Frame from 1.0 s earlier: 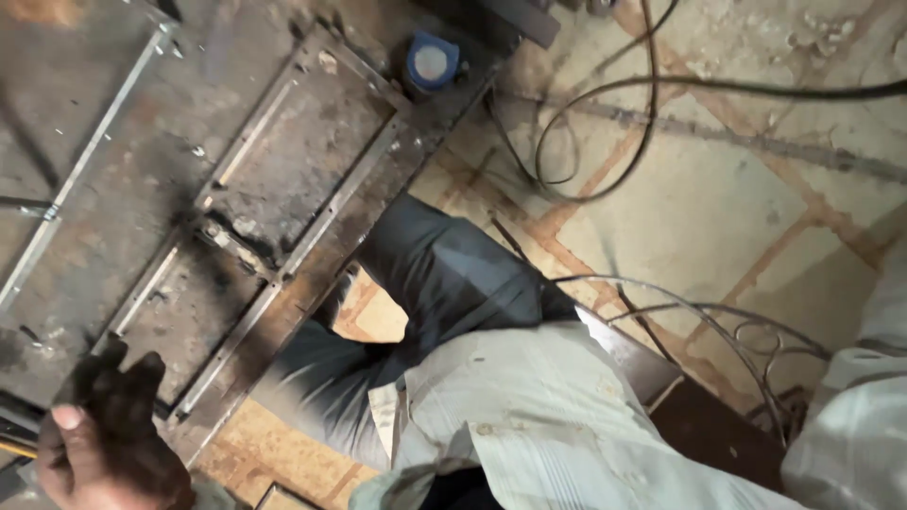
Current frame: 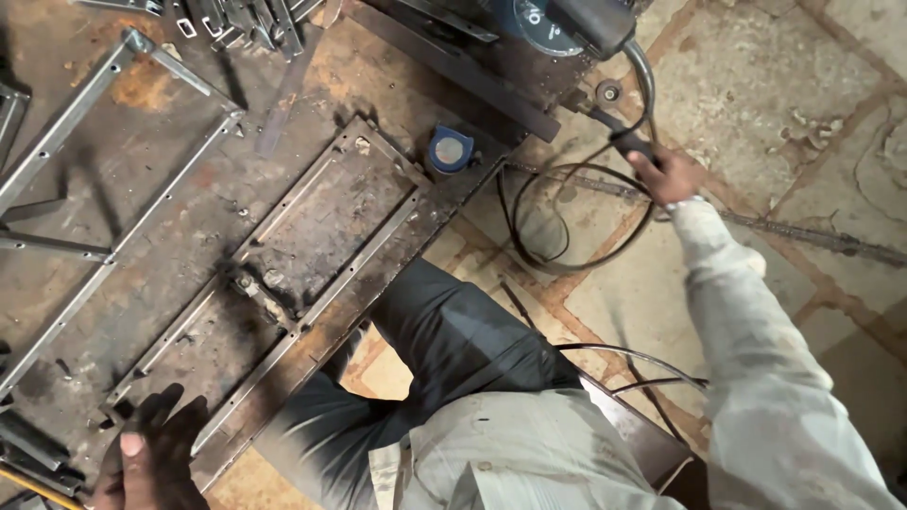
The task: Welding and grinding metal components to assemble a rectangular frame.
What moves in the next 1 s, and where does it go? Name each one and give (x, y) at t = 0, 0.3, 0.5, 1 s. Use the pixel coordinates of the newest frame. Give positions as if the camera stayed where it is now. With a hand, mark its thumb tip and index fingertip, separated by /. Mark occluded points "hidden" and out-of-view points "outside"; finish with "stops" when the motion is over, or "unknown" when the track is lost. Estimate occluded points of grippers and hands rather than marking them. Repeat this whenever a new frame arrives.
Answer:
black welding electrode holder with cable: (626, 140) (651, 124) (626, 119) hidden
left hand: (128, 442)/(149, 407) (147, 437)/(175, 406) (126, 452)/(155, 417) outside
right hand: (633, 151)/(640, 158) (685, 108)/(658, 102) (686, 158)/(697, 158) (553, 222)/(549, 194)

